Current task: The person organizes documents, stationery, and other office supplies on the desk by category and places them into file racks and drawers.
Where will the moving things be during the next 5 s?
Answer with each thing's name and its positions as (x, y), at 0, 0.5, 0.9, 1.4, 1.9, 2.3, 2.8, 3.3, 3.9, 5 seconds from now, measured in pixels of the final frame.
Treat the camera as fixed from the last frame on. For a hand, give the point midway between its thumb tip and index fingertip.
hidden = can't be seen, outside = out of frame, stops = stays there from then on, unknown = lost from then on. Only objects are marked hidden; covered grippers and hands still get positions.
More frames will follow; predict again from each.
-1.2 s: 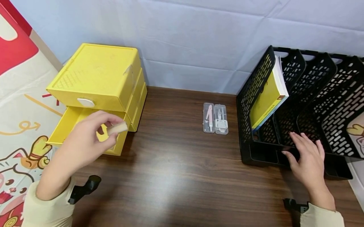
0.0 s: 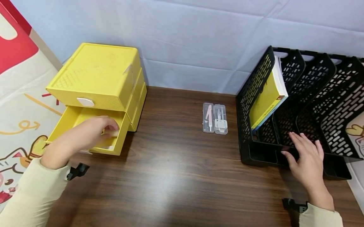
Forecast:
left hand: (120, 134) (120, 137) (124, 136) (124, 135) (120, 130) (102, 135) (72, 150) (83, 160) (92, 156) (92, 154)

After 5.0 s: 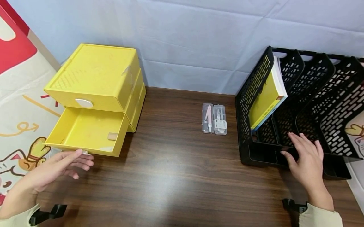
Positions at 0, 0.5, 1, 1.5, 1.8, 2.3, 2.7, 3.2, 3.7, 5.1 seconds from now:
yellow drawer with white handle: (88, 131) (88, 131) (90, 127) (92, 122) (94, 119) (97, 116) stops
yellow drawer with white handle: hidden hidden hidden hidden hidden (110, 127) (110, 127) (110, 127) (107, 126) (103, 133)
left hand: (91, 156) (91, 154) (94, 147) (100, 133) (103, 127) (107, 119) (108, 121) (110, 129) (112, 129) (108, 145)

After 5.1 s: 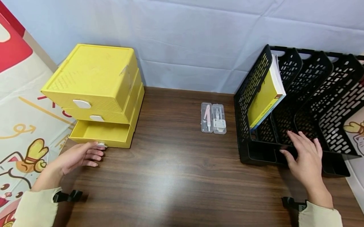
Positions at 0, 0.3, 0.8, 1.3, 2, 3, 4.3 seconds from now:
yellow drawer with white handle: (102, 134) (100, 136) (98, 138) stops
left hand: (107, 146) (105, 150) (101, 157) (101, 160) (94, 163) (147, 145) (213, 133)

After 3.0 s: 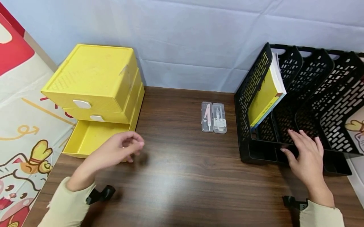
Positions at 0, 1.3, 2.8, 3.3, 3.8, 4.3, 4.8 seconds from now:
clear case with pink compass: (207, 117) (207, 117) (200, 116) (199, 118) (197, 118) (182, 126) (161, 127)
left hand: (147, 145) (213, 133) (200, 122) (198, 123) (193, 123) (179, 130) (157, 131)

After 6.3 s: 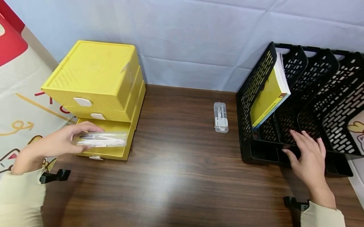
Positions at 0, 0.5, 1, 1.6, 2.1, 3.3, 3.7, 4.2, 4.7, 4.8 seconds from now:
clear case with pink compass: (101, 140) (103, 141) (107, 142) (107, 148) (108, 149) (111, 148) stops
left hand: (101, 139) (103, 141) (109, 142) (114, 146) (114, 146) (137, 134) (166, 134) (191, 134) (213, 123) (217, 123)

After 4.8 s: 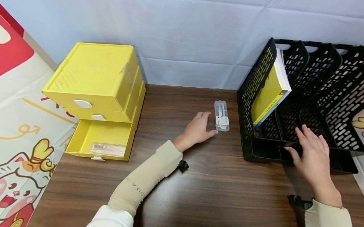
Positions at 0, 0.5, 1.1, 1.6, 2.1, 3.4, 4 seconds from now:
clear case with silver compass and white label: (222, 116) (221, 115) (227, 116) (227, 116) (223, 112) (181, 126) (142, 134)
left hand: (218, 122) (227, 118) (225, 122) (224, 121) (219, 114) (175, 126) (138, 135)

